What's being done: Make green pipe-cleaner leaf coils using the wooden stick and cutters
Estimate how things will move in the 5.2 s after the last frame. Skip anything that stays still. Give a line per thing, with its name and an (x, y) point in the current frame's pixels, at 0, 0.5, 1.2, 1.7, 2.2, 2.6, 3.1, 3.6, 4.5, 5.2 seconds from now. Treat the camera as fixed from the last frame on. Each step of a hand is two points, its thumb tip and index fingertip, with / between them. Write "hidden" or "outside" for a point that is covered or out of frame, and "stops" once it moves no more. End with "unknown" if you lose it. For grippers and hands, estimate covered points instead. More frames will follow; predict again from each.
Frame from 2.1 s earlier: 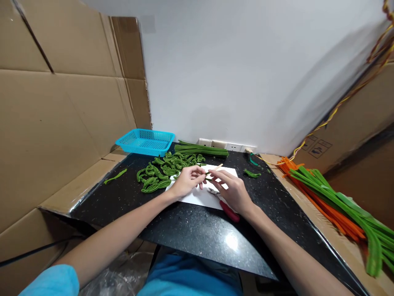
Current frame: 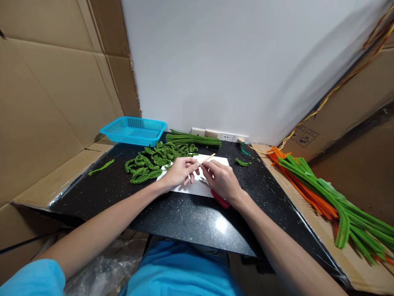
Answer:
left hand: (204, 164)/(199, 170) (204, 164)/(199, 171) (205, 163)/(199, 167) (204, 166)/(197, 170) (206, 170)/(200, 171) (208, 169)/(201, 171) (204, 168)/(197, 174) (206, 167)/(198, 174) (198, 172)/(200, 176) (205, 169)/(202, 174)

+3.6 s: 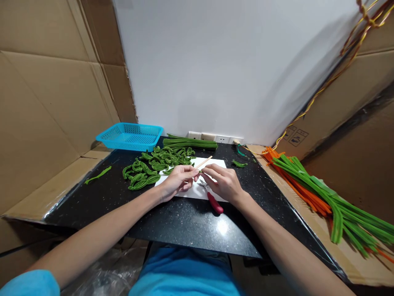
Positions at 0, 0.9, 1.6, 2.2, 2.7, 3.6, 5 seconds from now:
left hand: (202, 170)/(196, 178) (196, 175)/(197, 179) (202, 172)/(199, 177) (200, 173)/(198, 178) (205, 171)/(199, 177) (203, 174)/(196, 179) (202, 174)/(198, 179)
right hand: (204, 174)/(200, 173) (201, 173)/(203, 178) (199, 172)/(200, 176) (199, 174)/(201, 181) (201, 172)/(203, 181) (202, 178)/(201, 181) (200, 174)/(203, 185)

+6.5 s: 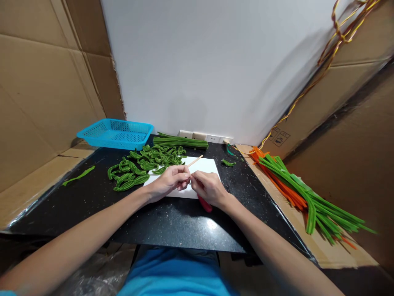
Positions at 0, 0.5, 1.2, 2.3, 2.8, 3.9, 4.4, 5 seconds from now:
small green pipe-cleaner leaf coil: (190, 177) (185, 167) (187, 170) (188, 169) (189, 171) (191, 173) (189, 171) (192, 168)
left hand: (193, 176)/(187, 180) (187, 167)/(185, 171) (190, 172)/(188, 175) (183, 172)/(188, 167) (189, 173)/(188, 174) (192, 176)/(190, 177) (193, 169)/(189, 175) (192, 171)/(189, 169)
right hand: (192, 178)/(196, 188) (205, 165)/(201, 151) (206, 164)/(197, 164) (189, 173)/(187, 169) (191, 170)/(192, 169) (190, 169)/(190, 175) (191, 170)/(191, 178) (195, 167)/(195, 174)

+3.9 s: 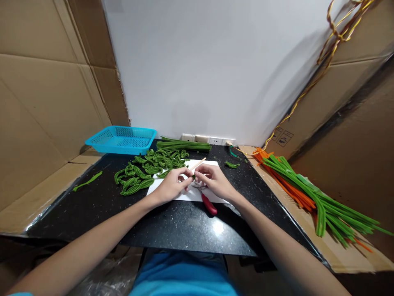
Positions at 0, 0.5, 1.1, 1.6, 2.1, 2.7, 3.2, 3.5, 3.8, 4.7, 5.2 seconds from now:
left hand: (196, 179)/(193, 180) (196, 172)/(193, 178) (195, 174)/(193, 172) (194, 176)/(191, 182) (193, 176)/(187, 184) (191, 179)/(196, 181) (195, 177)/(191, 186) (193, 183)/(186, 189) (194, 183)/(187, 190) (195, 170)/(189, 177) (196, 172)/(191, 177)
right hand: (193, 173)/(194, 178) (194, 173)/(195, 181) (198, 170)/(199, 177) (194, 175)/(198, 183) (195, 175)/(200, 184) (196, 175)/(204, 185) (197, 176)/(201, 184) (196, 178)/(201, 187) (196, 179)/(200, 187) (195, 175)/(194, 172) (201, 172)/(199, 172)

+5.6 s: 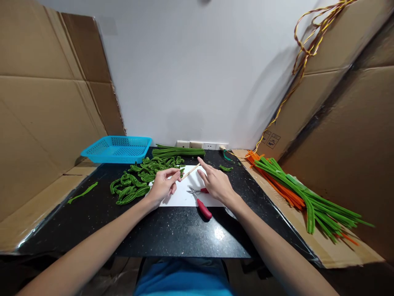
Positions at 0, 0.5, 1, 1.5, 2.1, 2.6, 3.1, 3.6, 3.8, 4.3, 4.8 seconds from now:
small green pipe-cleaner leaf coil: (182, 173) (186, 177) (187, 181) (188, 182) (187, 180) (185, 178) (181, 177) (178, 177) stops
left hand: (184, 171)/(181, 175) (188, 176)/(186, 183) (188, 176)/(186, 186) (190, 177)/(187, 186) (189, 176)/(187, 185) (186, 177)/(185, 184) (184, 178)/(184, 180) (181, 179)/(183, 179) (173, 174)/(177, 170) (160, 169)/(167, 164) (159, 168)/(166, 168)
right hand: (200, 171)/(198, 159) (191, 178)/(188, 179) (191, 180)/(186, 180) (190, 180)/(189, 187) (188, 180)/(185, 186) (189, 184)/(183, 178) (190, 179)/(188, 181) (194, 163)/(189, 163) (191, 156)/(184, 148) (179, 151)/(180, 148) (181, 151)/(183, 148)

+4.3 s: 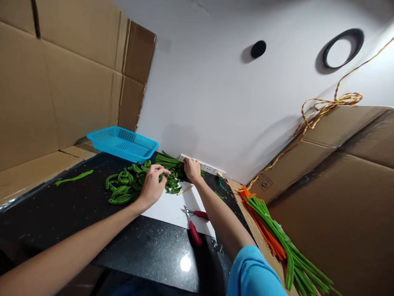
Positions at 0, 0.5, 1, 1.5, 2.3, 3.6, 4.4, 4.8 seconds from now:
long green pipe cleaner: hidden hidden (179, 157) (196, 171) (204, 183) (197, 191) (197, 192) (197, 195)
left hand: (162, 177)/(170, 175) (162, 177)/(169, 179) (165, 178)/(170, 183) (166, 171)/(172, 172) (181, 177)/(179, 181) (193, 205)/(188, 213) (192, 192)/(191, 197) (196, 209)/(194, 212)
right hand: (181, 164)/(183, 162) (183, 165)/(185, 163) (184, 160)/(186, 159) (199, 174)/(189, 175) (207, 191)/(199, 182) (201, 186)/(197, 181) (205, 183)/(202, 180) (202, 185)/(198, 182)

